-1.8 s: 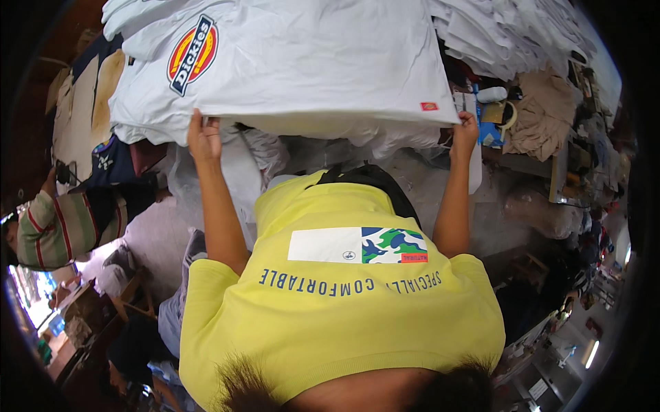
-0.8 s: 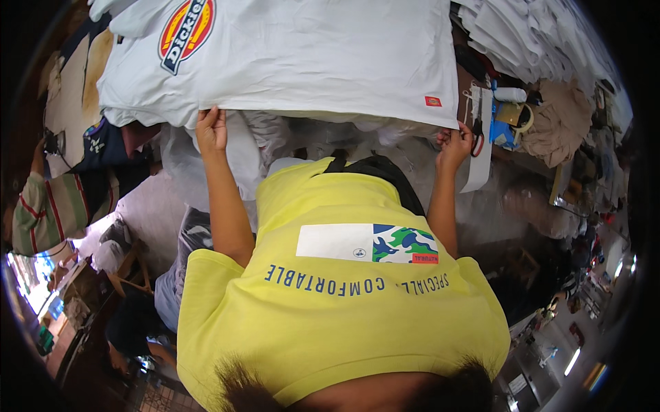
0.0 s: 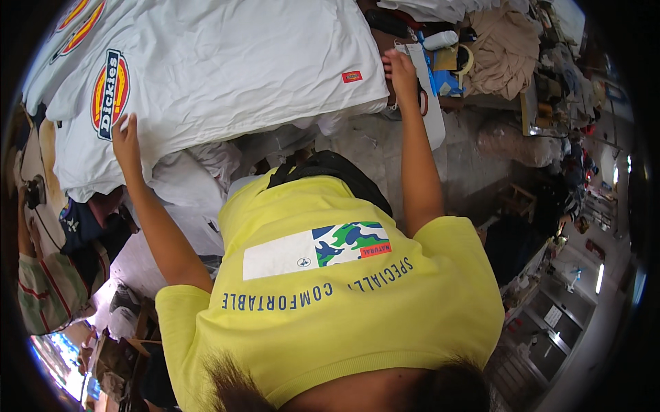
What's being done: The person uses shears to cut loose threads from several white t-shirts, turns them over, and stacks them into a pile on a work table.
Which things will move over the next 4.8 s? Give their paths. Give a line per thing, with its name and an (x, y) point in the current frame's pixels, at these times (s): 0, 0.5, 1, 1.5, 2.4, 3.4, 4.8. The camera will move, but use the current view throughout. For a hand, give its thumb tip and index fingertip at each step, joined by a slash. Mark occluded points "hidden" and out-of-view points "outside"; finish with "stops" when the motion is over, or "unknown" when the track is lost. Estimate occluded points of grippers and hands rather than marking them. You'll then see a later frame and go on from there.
white Dickies logo t-shirt: hidden (257, 66) (262, 78) (260, 71) (269, 99) (278, 93) (254, 75)
left hand: (132, 116)/(126, 118) (154, 174)/(150, 174) (175, 158)/(166, 150) (201, 128)/(189, 119) (174, 161)/(170, 171) (214, 112)/(242, 104) (162, 155)/(156, 146)
right hand: (389, 52)/(385, 54) (389, 104)/(395, 109) (359, 126)/(363, 112) (360, 102)/(359, 91) (398, 102)/(394, 106) (339, 43)/(319, 51) (372, 102)/(377, 92)

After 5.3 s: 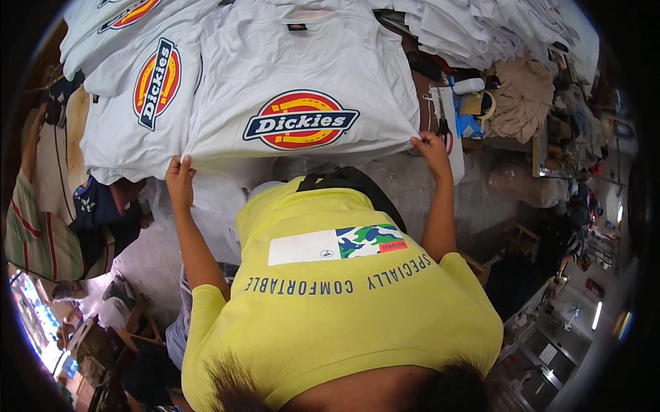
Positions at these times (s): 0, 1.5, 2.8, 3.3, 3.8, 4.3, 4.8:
white Dickies logo t-shirt: (304, 101) (299, 101) (285, 101) (299, 137) (310, 107) (309, 104) (328, 108)
left hand: (187, 156)/(187, 159) (245, 38)/(239, 25) (192, 48)/(182, 54) (182, 72)/(172, 80) (241, 38)/(227, 44) (243, 35)/(227, 39) (298, 17)/(296, 13)
right hand: (411, 139)/(413, 140) (362, 47)/(359, 31) (429, 56)/(433, 52) (454, 61)/(453, 66) (360, 34)/(375, 43) (350, 39)/(367, 39) (409, 126)/(408, 125)

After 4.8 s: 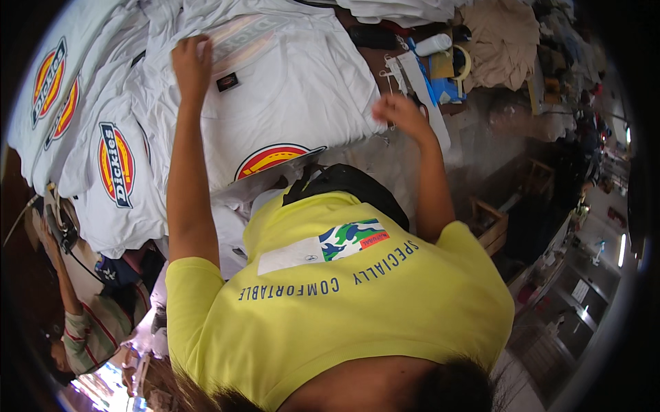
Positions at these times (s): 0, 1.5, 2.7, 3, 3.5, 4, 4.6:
white Dickies logo t-shirt: (278, 124) (280, 127) (270, 124) (262, 127) (260, 129) (256, 128) (259, 120)
small piece of masking tape: hidden hidden hidden (457, 91) (458, 96) (338, 88) hidden
left hand: (212, 41)/(208, 37) outside (330, 112)/(329, 93) (329, 112)/(328, 94) (321, 119)/(343, 110) (323, 121)/(344, 114) (279, 142)/(289, 123)
right hand: (374, 113)/(373, 111) (378, 134)/(377, 141) (466, 88)/(462, 88) (457, 96)/(454, 97) (451, 102)/(451, 103) (340, 101)/(341, 88) (349, 105)/(362, 93)

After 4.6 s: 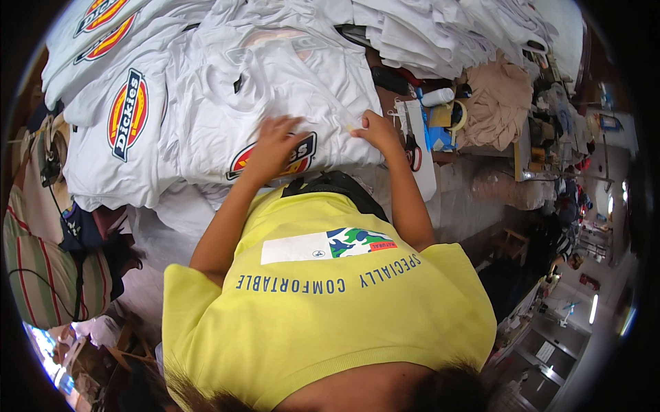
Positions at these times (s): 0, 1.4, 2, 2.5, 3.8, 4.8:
white Dickies logo t-shirt: (273, 124) (259, 141) (270, 137) (276, 138) (268, 149) (273, 140)
left hand: (286, 147)/(302, 132) (193, 196)/(180, 192) (233, 197)/(237, 185) (237, 197)/(232, 185) (192, 171)/(199, 161) (299, 134)/(304, 113)
right hand: (353, 134)/(367, 126) (205, 70)/(211, 60) (336, 55)/(324, 54) (302, 67)/(308, 57) (345, 145)/(343, 139) (363, 155)/(376, 148)

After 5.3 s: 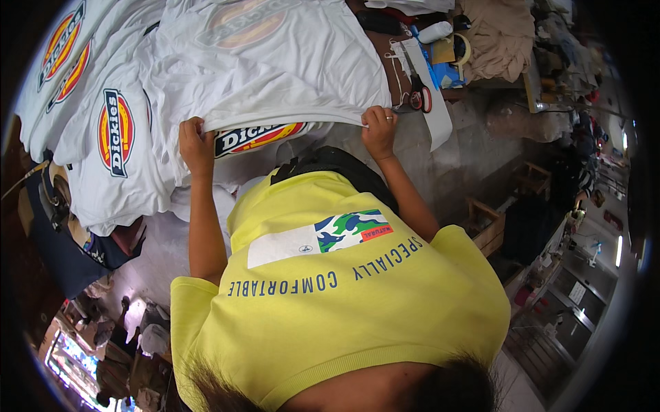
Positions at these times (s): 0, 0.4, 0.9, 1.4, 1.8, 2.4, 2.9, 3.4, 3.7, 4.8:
white Dickies logo t-shirt: (278, 122) (272, 127) (276, 117) (278, 98) (274, 96) (261, 131) (213, 118) (193, 57) (265, 316) (470, 189)
left hand: (206, 128)/(202, 122) (210, 132)/(199, 128) (206, 103)/(204, 88) (179, 112)/(159, 109) (224, 168)/(209, 159) (134, 204)/(136, 195) (47, 190)/(18, 160) unknown
right hand: (367, 121)/(366, 120) (368, 126)/(367, 124) (369, 122)/(373, 119) (394, 86)/(401, 78) (391, 83)/(393, 71) (430, 61)/(427, 34) unknown

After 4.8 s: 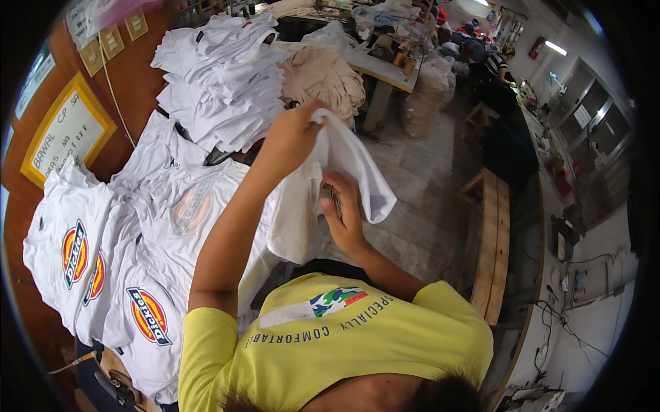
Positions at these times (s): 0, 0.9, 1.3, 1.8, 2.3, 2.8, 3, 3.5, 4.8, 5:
white Dickies logo t-shirt: (330, 180) (348, 24) (231, 42) (234, 37) (232, 59) (220, 74) (219, 80) (227, 68) (222, 84) (222, 91)
left hand: (322, 125)/(329, 112) (297, 173)/(308, 147) (217, 186)/(215, 173) (213, 31)/(206, 24) (217, 78)/(204, 73) (198, 69)/(190, 63) (196, 76)/(188, 70) (187, 68)/(188, 80) (175, 85)/(166, 78) (165, 233)/(157, 227)
right hand: (326, 198)/(332, 173) outside (181, 58)/(194, 42) outside (194, 61)/(199, 51) (201, 53)/(209, 41) (198, 57)/(205, 45) (223, 54)/(235, 45) (246, 35)/(243, 41) (277, 60)/(275, 62)

